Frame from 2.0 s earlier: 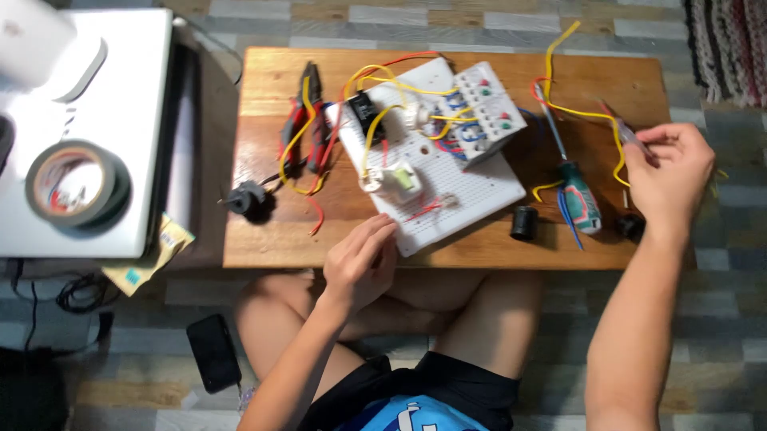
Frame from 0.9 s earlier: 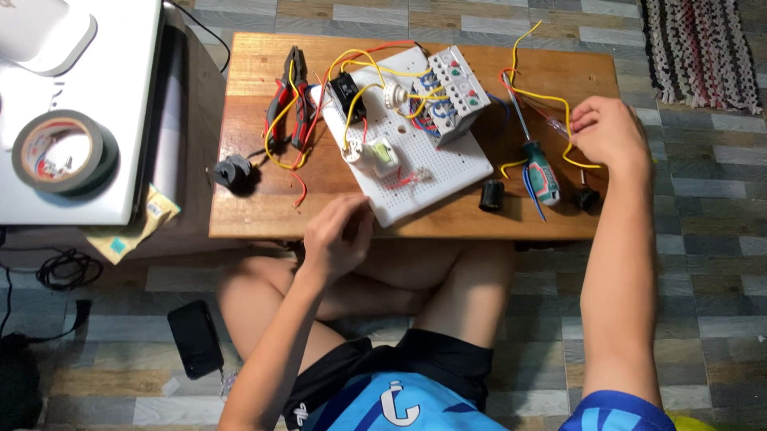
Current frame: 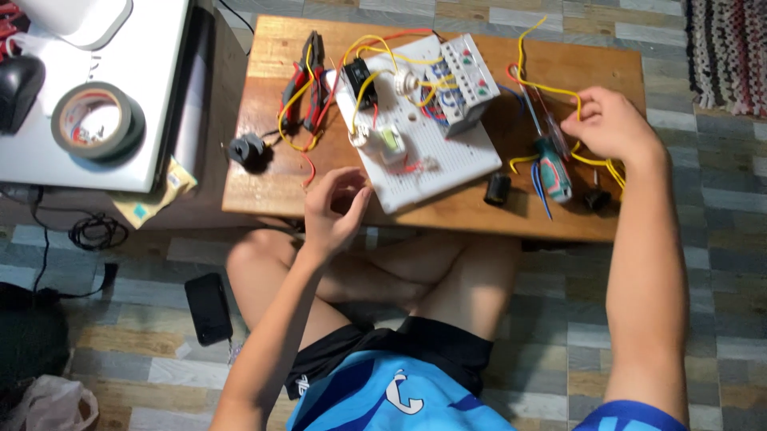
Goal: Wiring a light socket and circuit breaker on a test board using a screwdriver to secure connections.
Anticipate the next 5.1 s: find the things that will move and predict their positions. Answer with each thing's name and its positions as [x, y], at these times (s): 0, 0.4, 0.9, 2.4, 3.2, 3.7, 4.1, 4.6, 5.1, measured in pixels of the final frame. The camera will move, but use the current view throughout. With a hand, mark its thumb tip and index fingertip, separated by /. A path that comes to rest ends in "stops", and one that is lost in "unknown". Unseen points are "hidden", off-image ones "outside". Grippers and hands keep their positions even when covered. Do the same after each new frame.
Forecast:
white light socket body: [357, 136] [357, 136] [355, 144] [340, 161] [338, 160] [334, 163] [333, 164] [333, 164] [356, 168]
white socket cap: [405, 83] [405, 83] [405, 83] [373, 98] [376, 136] [364, 133] [352, 135] [348, 137] [380, 142]
yellow socket lead wire: [372, 78] [372, 78] [372, 78] [360, 97] [358, 111] [404, 72] [415, 76] [386, 79] [413, 82]
left hand: [367, 192]/[360, 173] [377, 162]/[351, 121] [376, 165]/[356, 125] [359, 176]/[357, 144] [355, 175]/[357, 149] [358, 178]/[348, 157] [360, 174]/[349, 147] [370, 165]/[358, 147] [385, 178]/[372, 159]
right hand: [570, 127]/[574, 106] [542, 160]/[564, 164] [397, 120]/[402, 84] [387, 126]/[370, 100] [367, 146]/[348, 119] [369, 156]/[358, 142] [358, 168]/[352, 150] [366, 167]/[354, 140] [405, 188]/[392, 185]

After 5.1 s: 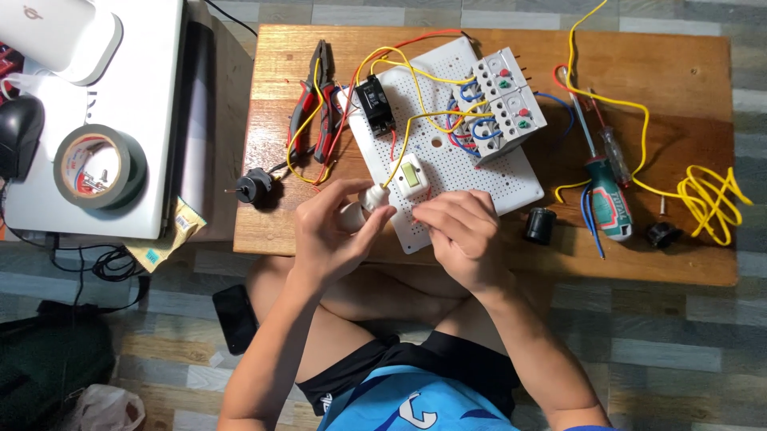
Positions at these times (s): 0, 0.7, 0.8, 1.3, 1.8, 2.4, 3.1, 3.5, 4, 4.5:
white light socket body: [354, 214] [370, 226] [369, 226] [371, 227] [376, 228] [375, 227] [366, 231] [363, 228] [364, 223] [370, 218]
white socket cap: [375, 198] [391, 214] [391, 214] [392, 215] [395, 217] [396, 216] [391, 219] [395, 219] stops
yellow socket lead wire: [415, 117] [427, 128] [427, 128] [425, 128] [426, 129] [422, 130] [431, 136] [437, 142] stops
short red lead wire: [419, 217] [420, 198] [418, 199] [417, 205] [425, 208] [423, 208] [423, 208] hidden hidden hidden
left hand: [395, 206]/[379, 184] [396, 224]/[389, 203] [396, 224]/[391, 204] [393, 226]/[390, 202] [394, 231]/[394, 206] [399, 230]/[393, 202] [393, 230]/[389, 202] [398, 233]/[389, 203] [401, 239]/[386, 213] [403, 243]/[397, 182]
right hand: [422, 211]/[405, 213] [429, 199]/[409, 203] [426, 201]/[409, 204] [425, 201]/[412, 203] [421, 210]/[418, 197] [413, 205]/[403, 181] [437, 171]/[410, 182] [450, 204]/[406, 197] [397, 239]/[401, 195] [384, 245]/[403, 205]

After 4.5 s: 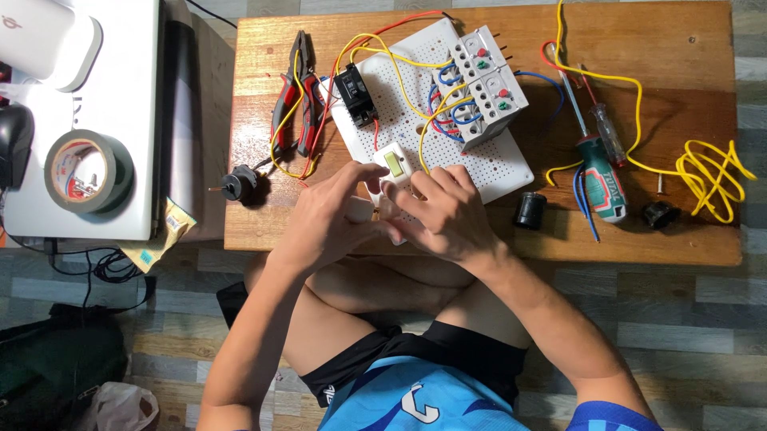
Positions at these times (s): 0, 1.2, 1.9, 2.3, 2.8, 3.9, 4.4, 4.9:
white light socket body: [360, 210] [362, 227] hidden hidden hidden [376, 221] stops
white socket cap: [389, 204] [400, 207] [401, 210] [411, 212] [422, 214] [429, 195] [417, 195] hidden
left hand: [394, 233]/[385, 172] [390, 215]/[388, 211] [384, 210]/[385, 215] [384, 212]/[386, 220] [388, 214]/[388, 222] [392, 204]/[393, 210] stops
right hand: [377, 235]/[396, 194] [377, 228]/[390, 189] [379, 227]/[385, 190] [390, 219]/[393, 190] [397, 211]/[395, 189] [413, 207]/[397, 194] [400, 206]/[398, 205] [398, 200]/[400, 202]

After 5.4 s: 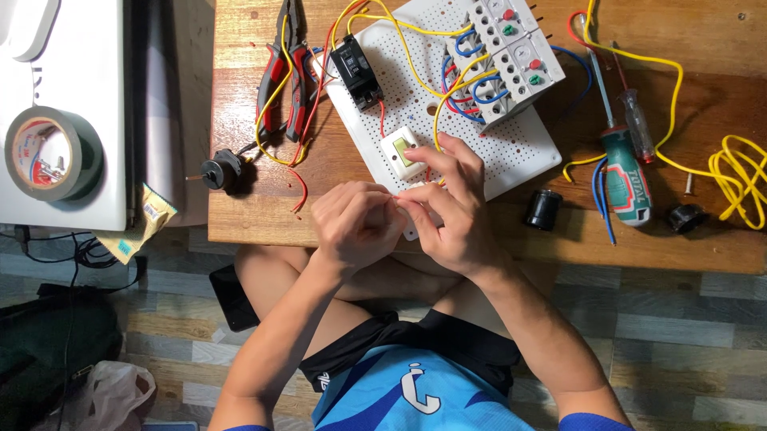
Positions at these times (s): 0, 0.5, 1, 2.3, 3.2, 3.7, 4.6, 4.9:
white light socket body: [371, 215] [371, 212] [372, 210] [364, 199] stops
left hand: [389, 194]/[388, 204] [388, 194]/[391, 207] [384, 218]/[382, 202] [373, 214]/[376, 180] [381, 212]/[373, 181] stops

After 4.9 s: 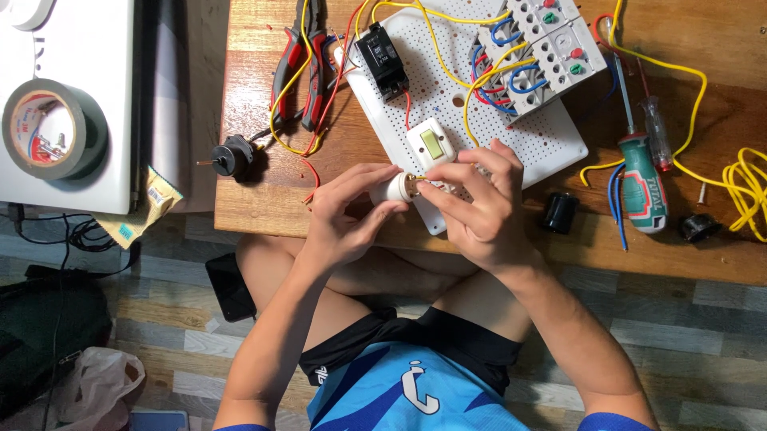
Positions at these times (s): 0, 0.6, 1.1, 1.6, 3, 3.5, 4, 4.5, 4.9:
white light socket body: [394, 188] [400, 190] [403, 192] [406, 188] [410, 180] [409, 178] [410, 172] stops
left hand: [407, 205]/[401, 173] [414, 206]/[406, 174] [416, 205]/[404, 177] [415, 198]/[405, 170] [423, 196]/[415, 147] [425, 194]/[412, 152] stops

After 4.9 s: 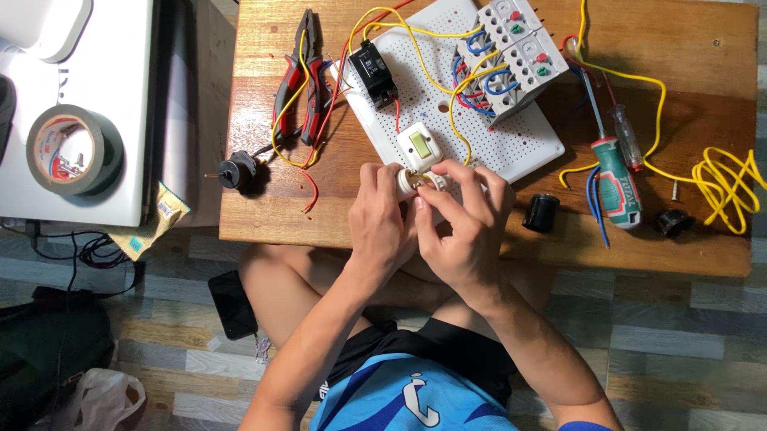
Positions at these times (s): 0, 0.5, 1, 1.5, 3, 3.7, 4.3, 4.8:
large green-handled screwdriver: [608, 156] [608, 156] [610, 150] [614, 155] hidden hidden [570, 151] [563, 151]
white light socket body: [405, 183] [410, 183] [409, 178] [415, 181] [410, 192] [406, 197] stops
white socket cap: [435, 182] [438, 185] [438, 180] [445, 181] [439, 191] [435, 197] stops
yellow socket lead wire: [452, 105] [456, 109] [456, 103] [463, 104] [454, 123] [449, 127] stops
left hand: [419, 199]/[403, 168] [432, 188]/[405, 166] [427, 185]/[405, 167] [431, 190]/[410, 166] [429, 193]/[408, 177] [428, 195]/[405, 185] [425, 202]/[402, 178] [424, 204]/[402, 182]
right hand: [417, 193]/[414, 191] [596, 204]/[617, 192] [636, 140]/[643, 128] [626, 149]/[640, 139] unknown

